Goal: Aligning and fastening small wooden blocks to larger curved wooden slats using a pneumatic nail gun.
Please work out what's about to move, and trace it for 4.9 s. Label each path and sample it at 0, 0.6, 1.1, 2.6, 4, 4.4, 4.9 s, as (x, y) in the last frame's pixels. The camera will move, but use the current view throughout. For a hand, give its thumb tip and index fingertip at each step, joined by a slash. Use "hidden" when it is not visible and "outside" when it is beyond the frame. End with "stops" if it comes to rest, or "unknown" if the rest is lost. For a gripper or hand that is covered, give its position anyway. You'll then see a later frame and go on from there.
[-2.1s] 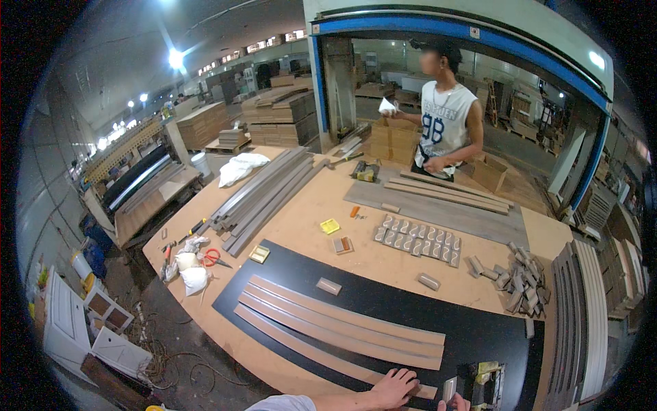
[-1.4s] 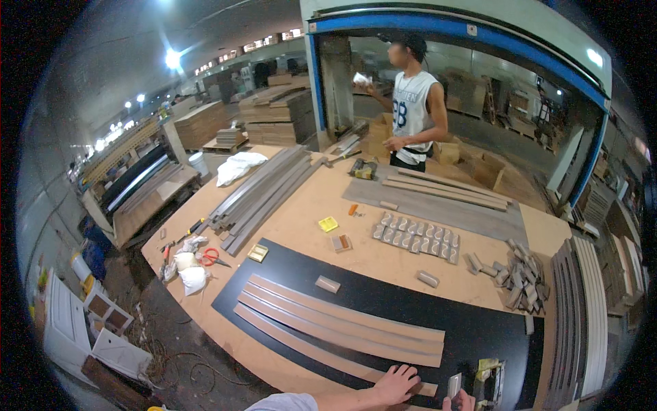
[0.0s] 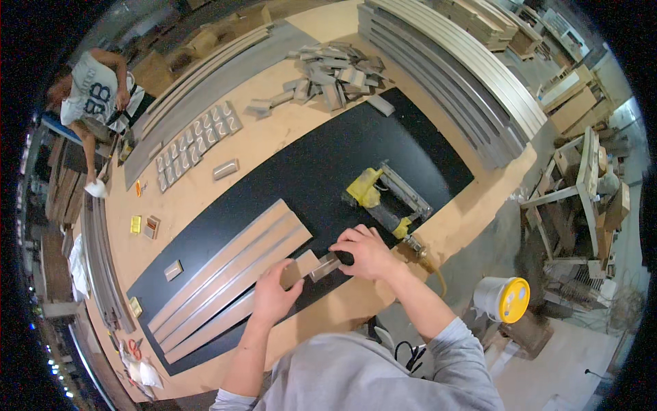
yellow pneumatic nail gun: (385, 203) (385, 203) (385, 203) (385, 203) (380, 191) (384, 189) (378, 248)
long wooden slat: (236, 312) (249, 312) (249, 312) (252, 313) (247, 309) (248, 310) (252, 309)
small wooden block: (324, 267) (331, 263) (332, 264) (338, 262) hidden hidden hidden
left hand: (301, 283)/(290, 262) (317, 284)/(310, 262) (319, 284)/(311, 263) (322, 276)/(319, 265) (332, 270)/(324, 252) (336, 273)/(326, 257) (319, 278)/(314, 261)
right hand: (345, 268)/(336, 251) (345, 269)/(333, 251) (344, 270)/(332, 251) (344, 276)/(347, 260) (374, 203)/(382, 184) (384, 203)/(380, 163) (372, 241)/(364, 207)

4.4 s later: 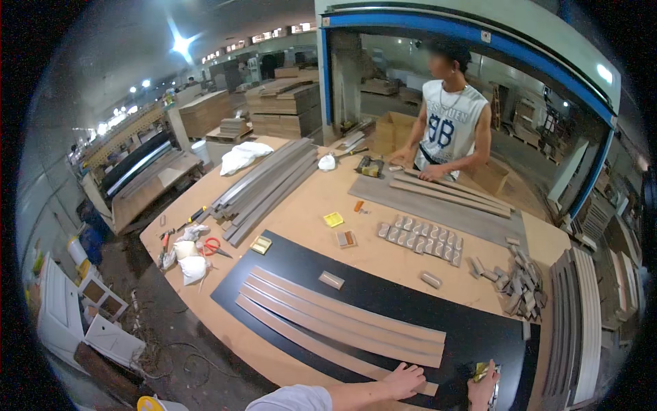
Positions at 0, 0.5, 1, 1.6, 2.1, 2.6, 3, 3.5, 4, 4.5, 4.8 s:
yellow pneumatic nail gun: (485, 377) (471, 402) (453, 401) (450, 407) (452, 405) (438, 396) (437, 395) (435, 399) (466, 380) hidden hidden
long wooden slat: (326, 351) (347, 356) (348, 359) (346, 359) (342, 357) (340, 355) (338, 355) (339, 353) (318, 345) (319, 342) (318, 339)
left hand: (412, 395)/(419, 382) (405, 388)/(416, 378) (404, 393)/(417, 381) (405, 392)/(417, 379) (404, 393)/(417, 379) (403, 390)/(411, 379) (403, 391)/(411, 380) (405, 390)/(412, 379) (365, 375)/(366, 353) (332, 351)/(317, 332) (330, 349)/(316, 332)
right hand: (472, 385)/(495, 361) (470, 395)/(479, 376) (441, 399)/(449, 378) (434, 407)/(446, 388) (438, 401)/(452, 385) (422, 395)/(434, 378) (421, 393)/(435, 375) (417, 399)/(432, 380) (466, 384)/(488, 366) (420, 352)/(437, 334) (397, 342)/(411, 322)

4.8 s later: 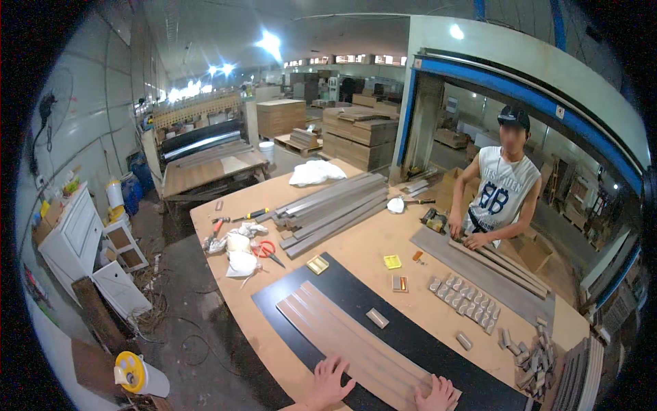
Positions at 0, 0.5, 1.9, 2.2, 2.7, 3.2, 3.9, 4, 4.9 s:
long wooden slat: (346, 369) (324, 373) outside (356, 408) (389, 358) (375, 352) (372, 349) (371, 351) (358, 337)
long wooden slat: (352, 361) (340, 366) outside (364, 403) (383, 371) (372, 375) (372, 368) (370, 368) (353, 353)
long wooden slat: (359, 351) (347, 360) outside outside (383, 382) (370, 389) (364, 378) (361, 379) (345, 366)
long wooden slat: (366, 341) (357, 353) outside outside (380, 394) outside (356, 392) (354, 393) (334, 378)
left hand: (355, 381)/(347, 362) outside/(320, 400) outside outside (349, 356)/(344, 345) (302, 384)/(325, 367) (288, 359)/(303, 351) (286, 358)/(302, 351) (295, 342)/(308, 325)
right hand: (417, 390)/(436, 376) outside/(415, 409) outside outside (311, 363)/(301, 366) (313, 391)/(303, 394) (363, 366)/(388, 356) (362, 368)/(389, 358) (341, 353)/(364, 350)

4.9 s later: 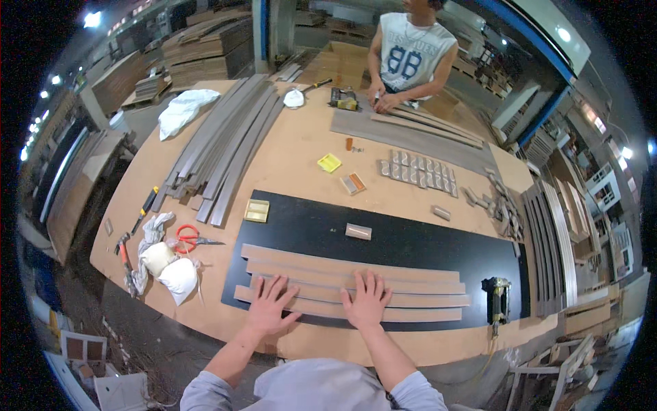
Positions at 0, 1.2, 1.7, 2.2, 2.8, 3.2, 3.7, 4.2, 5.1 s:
long wooden slat: (349, 265) (378, 268) (373, 277) (366, 278) (366, 278) (370, 278) (370, 265) (369, 275) (366, 270)
long wooden slat: (350, 281) (314, 284) (316, 309) stops
long wooden slat: (351, 297) (322, 297) (325, 320) stops
long wooden slat: (347, 312) (332, 311) (335, 330) (329, 326) stops
small wooden block: (358, 231) (358, 231) (358, 231) (408, 251) (458, 270) (472, 267) (468, 269) (461, 270) (461, 270)
left hand: (300, 316)/(297, 289) (364, 292)/(362, 264) (365, 280)/(362, 255) (390, 263)/(395, 248) (440, 269)/(437, 263) (431, 273)/(434, 262) (435, 269)/(436, 253) (434, 280)/(438, 264) (432, 279)/(437, 263)
right hand: (346, 292)/(363, 273) (441, 300)/(456, 282) (450, 291)/(462, 273) (447, 279)/(453, 259) (456, 287)/(462, 272) (469, 284)/(477, 271) (466, 284)/(471, 271) (454, 282)/(454, 269) (452, 280)/(454, 267)

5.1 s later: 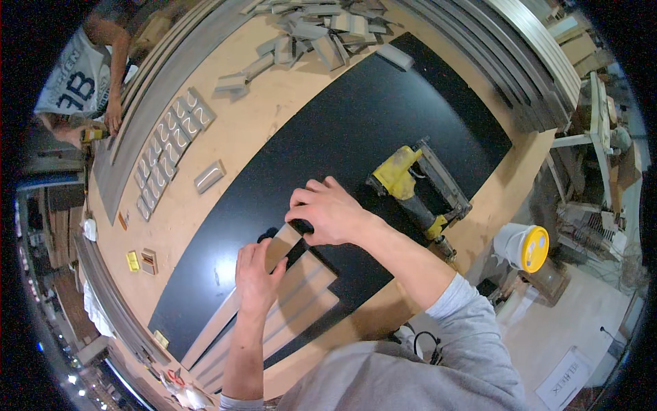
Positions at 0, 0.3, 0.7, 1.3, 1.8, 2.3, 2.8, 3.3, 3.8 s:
yellow pneumatic nail gun: (418, 188) (418, 188) (418, 188) (407, 173) (341, 227) (310, 228) (318, 238) (292, 249) (286, 257)
left hand: (283, 262)/(268, 240) (283, 262)/(269, 241) (285, 258)/(271, 236) (299, 249)/(283, 230) (287, 252)/(278, 237) (281, 253)/(280, 232) (292, 249)/(280, 234) (295, 249)/(279, 230) (295, 252)/(270, 228)
right hand: (311, 235)/(295, 219) (311, 246)/(299, 226) (312, 253)/(306, 226) (407, 186)/(409, 133) (330, 234)/(314, 187) (300, 248)/(282, 212) (303, 263)/(292, 220) (277, 274)/(272, 230) (273, 281)/(268, 237)

